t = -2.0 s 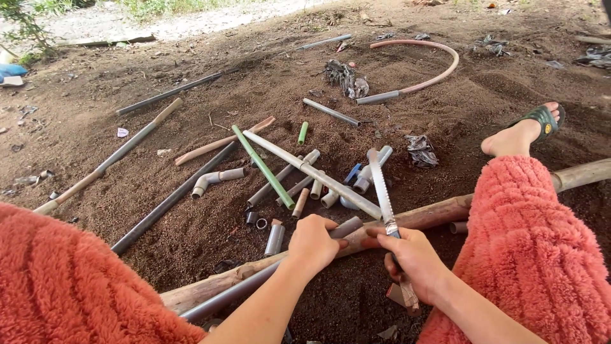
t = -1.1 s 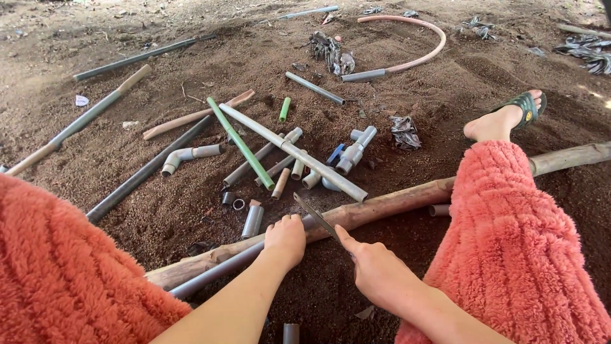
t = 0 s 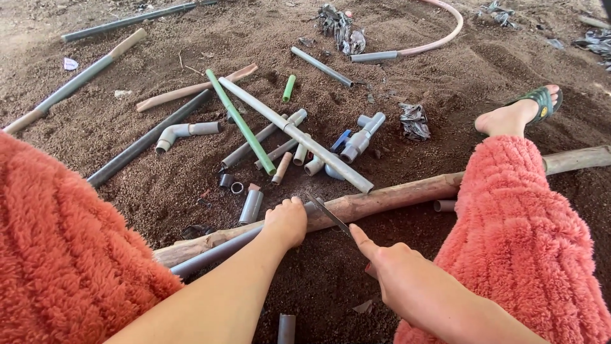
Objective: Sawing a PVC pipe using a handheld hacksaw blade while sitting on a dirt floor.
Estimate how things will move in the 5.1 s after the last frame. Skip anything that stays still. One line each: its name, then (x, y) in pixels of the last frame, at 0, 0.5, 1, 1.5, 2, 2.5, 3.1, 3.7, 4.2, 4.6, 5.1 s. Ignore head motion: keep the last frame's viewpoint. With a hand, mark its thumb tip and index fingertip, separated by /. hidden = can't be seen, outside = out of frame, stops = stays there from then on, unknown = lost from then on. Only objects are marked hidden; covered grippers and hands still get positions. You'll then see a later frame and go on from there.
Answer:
small hand saw with serrated blade: (345, 228) (319, 206) (326, 210) (324, 208) (320, 204) (315, 199) (315, 201) (332, 213) (326, 208) (323, 209) (318, 204)
left hand: (294, 224)/(292, 211) (294, 227)/(290, 208) (296, 221)/(292, 207) (296, 219)/(292, 207) (294, 212)/(293, 205) (295, 214)/(294, 205) (294, 213)/(293, 204) (294, 211)/(294, 203) (296, 219)/(293, 202) (293, 210)/(294, 201) (293, 208)/(295, 203)
right hand: (381, 278)/(356, 231) (355, 243)/(327, 205) (362, 247)/(340, 211) (357, 241)/(334, 208) (342, 229)/(331, 219) (337, 222)/(324, 209) (336, 225)/(325, 210) (361, 238)/(346, 220) (363, 248)/(336, 206) (360, 247)/(335, 215) (349, 250)/(326, 211)

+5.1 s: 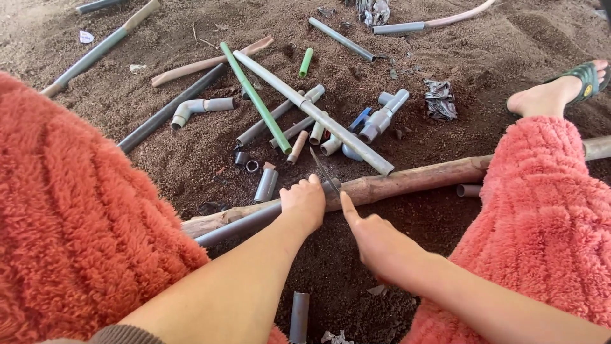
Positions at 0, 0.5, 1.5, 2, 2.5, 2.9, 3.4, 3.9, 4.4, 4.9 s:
small hand saw with serrated blade: (338, 191) (333, 182) (325, 178) (334, 189) (347, 201) (346, 198) (348, 201) (343, 197) (336, 188) (332, 184)
left hand: (310, 194)/(312, 188) (312, 208)/(311, 188) (310, 194)/(311, 189) (314, 207)/(309, 192) (314, 208)/(310, 191) (314, 195)/(313, 190) (313, 193)/(312, 188) (317, 200)/(311, 189) (317, 205)/(311, 190) (312, 194)/(312, 190)
right hand: (369, 240)/(346, 198) (367, 227)/(342, 185) (357, 222)/(334, 182) (366, 233)/(342, 190) (389, 248)/(357, 206) (378, 234)/(366, 211) (384, 242)/(367, 212) (377, 244)/(353, 197) (370, 231)/(344, 189) (364, 224)/(340, 186)

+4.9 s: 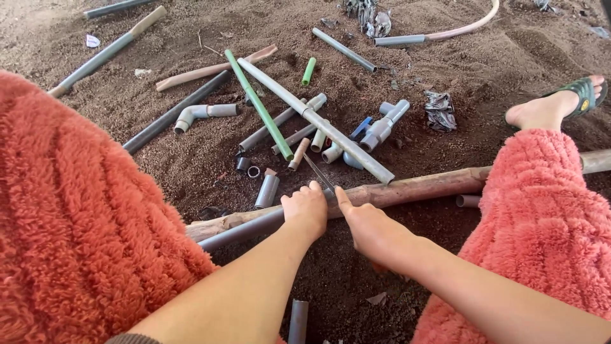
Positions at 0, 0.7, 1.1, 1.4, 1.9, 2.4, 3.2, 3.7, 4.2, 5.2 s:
small hand saw with serrated blade: (332, 189) (343, 207) (345, 206) (335, 194) (343, 203) (348, 210) (341, 201) (348, 204) (345, 185) (355, 209)
left hand: (312, 199)/(312, 195) (312, 216)/(308, 196) (312, 214)/(309, 194) (314, 211)/(309, 194) (313, 213)/(309, 195) (313, 214)/(309, 195) (310, 205)/(310, 195) (313, 208)/(309, 194) (312, 201)/(312, 194) (313, 210)/(310, 193)
right hand: (364, 230)/(341, 191) (379, 258)/(355, 206) (385, 262)/(357, 207) (367, 241)/(345, 193) (382, 258)/(353, 202) (391, 266)/(360, 210) (381, 254)/(349, 203) (393, 245)/(360, 209) (371, 216)/(361, 198) (392, 256)/(364, 215)

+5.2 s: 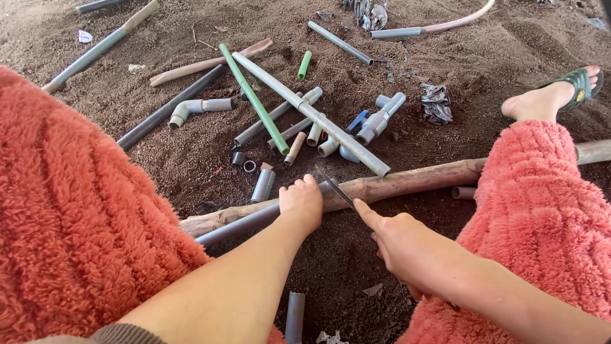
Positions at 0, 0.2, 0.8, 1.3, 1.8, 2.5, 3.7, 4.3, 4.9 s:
small hand saw with serrated blade: (350, 203) (354, 204) (332, 186) (329, 183) (340, 193) (325, 180) (322, 178) (323, 179) (328, 184)
left hand: (310, 206)/(306, 189) (310, 207)/(306, 189) (308, 194)/(307, 190) (309, 191)/(308, 188) (312, 209)/(306, 188) (308, 190)/(307, 186) (309, 192)/(307, 190) (314, 203)/(307, 191) (314, 207)/(308, 192)
right hand: (386, 248)/(359, 209) (384, 249)/(363, 208) (362, 218)/(347, 196) (359, 216)/(342, 187) (377, 235)/(350, 195) (360, 219)/(334, 181) (350, 213)/(331, 176) (353, 214)/(333, 178) (357, 220)/(338, 184)

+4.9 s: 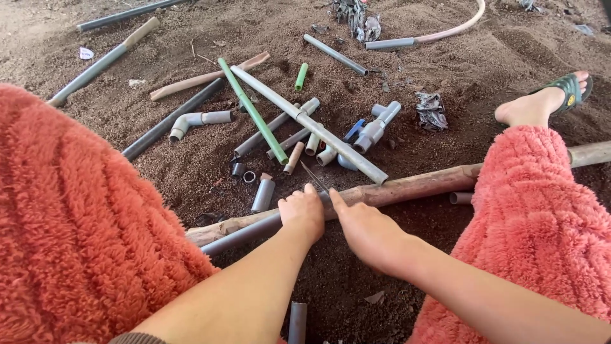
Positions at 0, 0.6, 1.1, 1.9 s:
small hand saw with serrated blade: (327, 190) (341, 202) (334, 198) (336, 195)
left hand: (313, 213)/(306, 198) (308, 198)/(307, 197) (307, 199)/(306, 197) (312, 209)/(306, 196)
right hand: (356, 225)/(337, 190) (381, 243)/(359, 207) (373, 239)/(350, 207) (377, 229)/(346, 193)

